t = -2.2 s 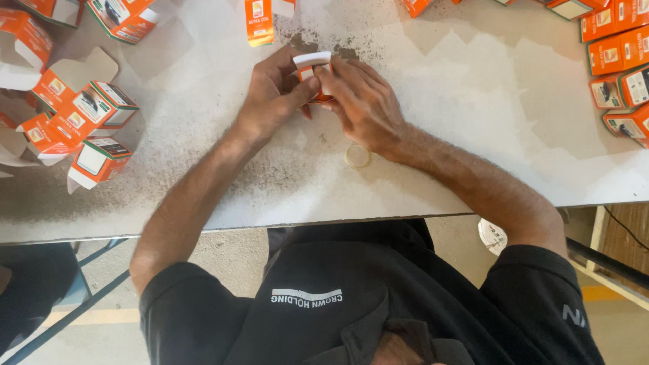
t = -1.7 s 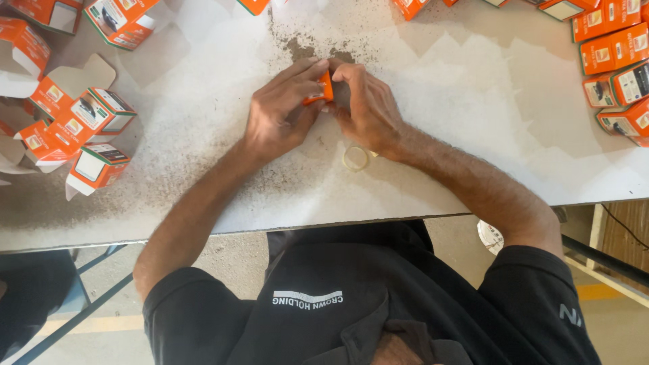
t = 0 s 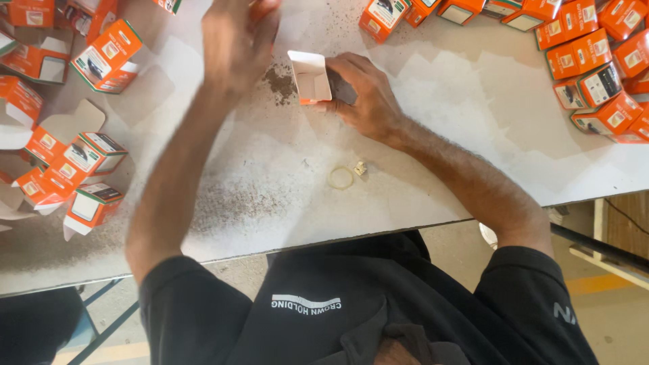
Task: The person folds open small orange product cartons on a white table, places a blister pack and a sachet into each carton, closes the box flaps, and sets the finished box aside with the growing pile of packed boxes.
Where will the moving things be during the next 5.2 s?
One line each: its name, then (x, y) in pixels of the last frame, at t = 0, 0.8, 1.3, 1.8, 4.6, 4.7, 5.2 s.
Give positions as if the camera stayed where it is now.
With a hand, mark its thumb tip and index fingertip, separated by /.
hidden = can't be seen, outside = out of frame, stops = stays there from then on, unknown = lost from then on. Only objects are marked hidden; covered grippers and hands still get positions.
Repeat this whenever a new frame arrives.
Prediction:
small orange carton: (311, 81) (303, 92) (301, 93) (304, 100) hidden hidden hidden
small orange carton: hidden hidden hidden hidden (335, 73) (330, 72) (320, 102)
orange and green sachet: (264, 8) (312, 96) (296, 95) hidden hidden hidden hidden
orange and green sachet: hidden hidden hidden hidden hidden (263, 19) (261, 105)
left hand: (255, 1)/outside (302, 93)/(304, 91) (296, 108)/(302, 86) (297, 101)/(305, 88) unknown
right hand: (319, 108)/(324, 62) (312, 121)/(314, 75) (312, 119)/(307, 88) (312, 118)/(320, 91) (331, 99)/(349, 42) (337, 102)/(345, 44) (320, 125)/(324, 86)

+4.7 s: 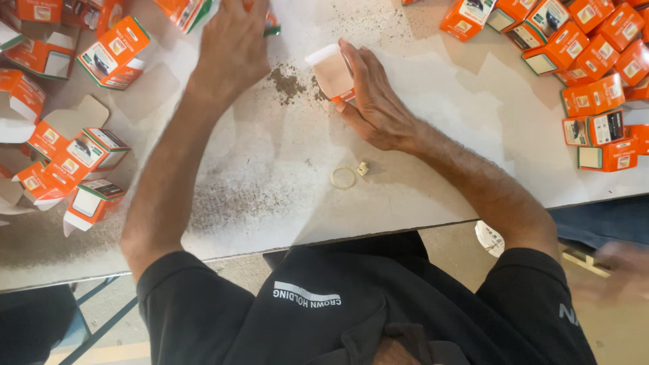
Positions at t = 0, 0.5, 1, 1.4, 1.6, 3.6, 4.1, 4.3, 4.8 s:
small orange carton: (334, 74) (323, 103) (316, 94) (314, 94) (313, 94) hidden hidden hidden hidden
orange and green sachet: (268, 20) (266, 104) (310, 96) (311, 95) (312, 96) hidden hidden hidden hidden
orange and green sachet: hidden hidden hidden hidden hidden hidden hidden (320, 102) (323, 81)
left hand: (257, 39)/(259, 15) (282, 104)/(275, 96) (321, 113)/(321, 97) (316, 90)/(310, 78) (316, 84)/(311, 80) (318, 10)/(323, 13) unknown
right hand: (340, 104)/(349, 46) (322, 126)/(327, 87) (323, 122)/(327, 82) (322, 123)/(333, 78) (322, 124)/(325, 84) (328, 85)/(347, 25) (342, 97)/(324, 58) (343, 108)/(316, 67) (326, 117)/(325, 67)

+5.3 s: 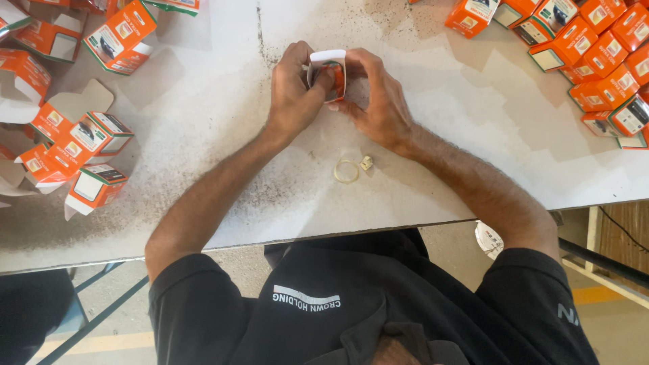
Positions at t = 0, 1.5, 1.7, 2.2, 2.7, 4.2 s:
small orange carton: (121, 38) (121, 38) (121, 38) (235, 62) (323, 80) (311, 78)
orange and green sachet: (174, 5) (174, 5) hidden hidden hidden (311, 73)
left hand: (326, 70)/(317, 69) (339, 94)/(330, 88) (340, 114)/(329, 99) (184, 35)/(182, 25) unknown
right hand: (330, 106)/(344, 53) (335, 100)/(358, 60) (337, 98)/(345, 62) (322, 102)/(338, 39) (324, 103)/(326, 58) (322, 104)/(332, 58)

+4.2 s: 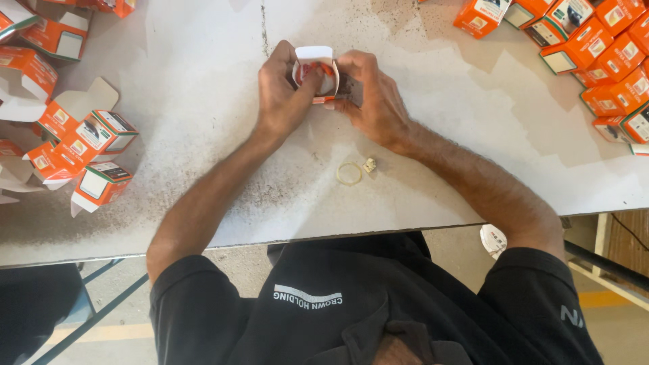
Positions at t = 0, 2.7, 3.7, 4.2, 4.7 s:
small orange carton: hidden (334, 48) (315, 63) (309, 66) (312, 77)
right hand: (326, 105)/(337, 58) (331, 76)/(340, 32) (319, 95)/(323, 47) (319, 95)/(315, 61) (318, 94)/(329, 64)

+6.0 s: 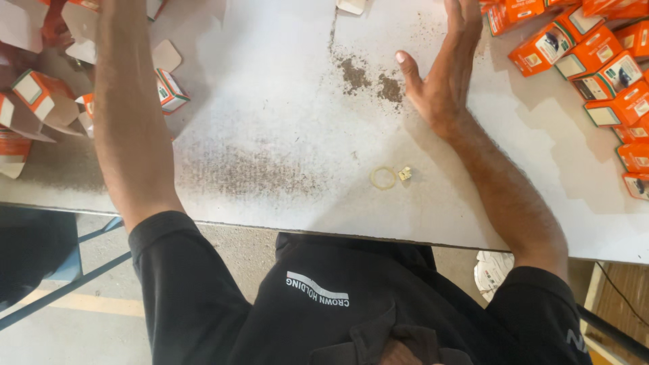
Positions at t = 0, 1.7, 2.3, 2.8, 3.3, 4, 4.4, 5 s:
small orange carton: hidden (302, 58) (309, 85) (396, 81) (377, 108) (366, 119) (369, 125) (375, 126)
orange and green sachet: hidden hidden hidden (305, 23) (379, 131) (358, 116) (365, 130) hidden
right hand: (399, 59)/(447, 5) (322, 111)/(316, 73) (310, 104)/(307, 82) (403, 108)/(413, 62) (372, 143)/(383, 105) (365, 149)/(382, 114) (372, 147)/(376, 118) (369, 148)/(395, 124)

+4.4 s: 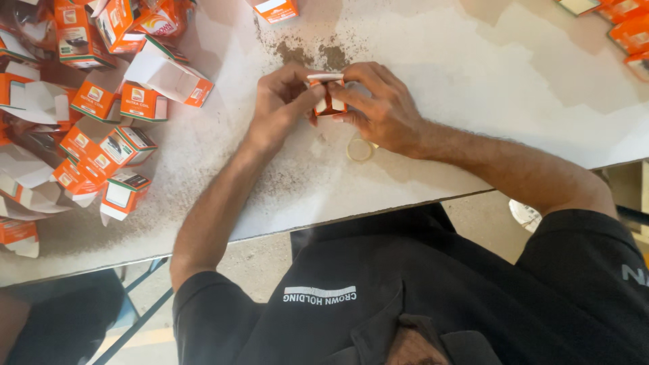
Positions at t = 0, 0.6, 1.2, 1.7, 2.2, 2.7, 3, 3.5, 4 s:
small orange carton: (328, 97) (334, 96) (385, 4) hidden hidden hidden hidden hidden hidden
small orange carton: (274, 9) (274, 9) (274, 9) (274, 9) (309, 14) outside outside (355, 40) (332, 68)
small orange carton: (172, 75) (172, 75) (172, 75) (133, 94) (191, 89) (191, 89) (189, 121) (176, 120) (176, 120)
orange and green sachet: hidden hidden hidden hidden (268, 55) (294, 64) (268, 67) (281, 51) (337, 80)
left hand: (319, 88)/(322, 80) (335, 111)/(327, 105) (300, 51)/(250, 26) (199, 36)/outside (277, 72)/(267, 52) (301, 80)/(303, 49) (273, 73)/(263, 66) (280, 67)/(271, 31) (344, 95)/(335, 66)
right hand: (341, 119)/(331, 88) (340, 120)/(354, 87) (370, 58)/(392, 4) (335, 97)/(344, 30) (324, 40)/outside (333, 31)/outside outside (356, 70)/(364, 12) (347, 102)/(343, 52)

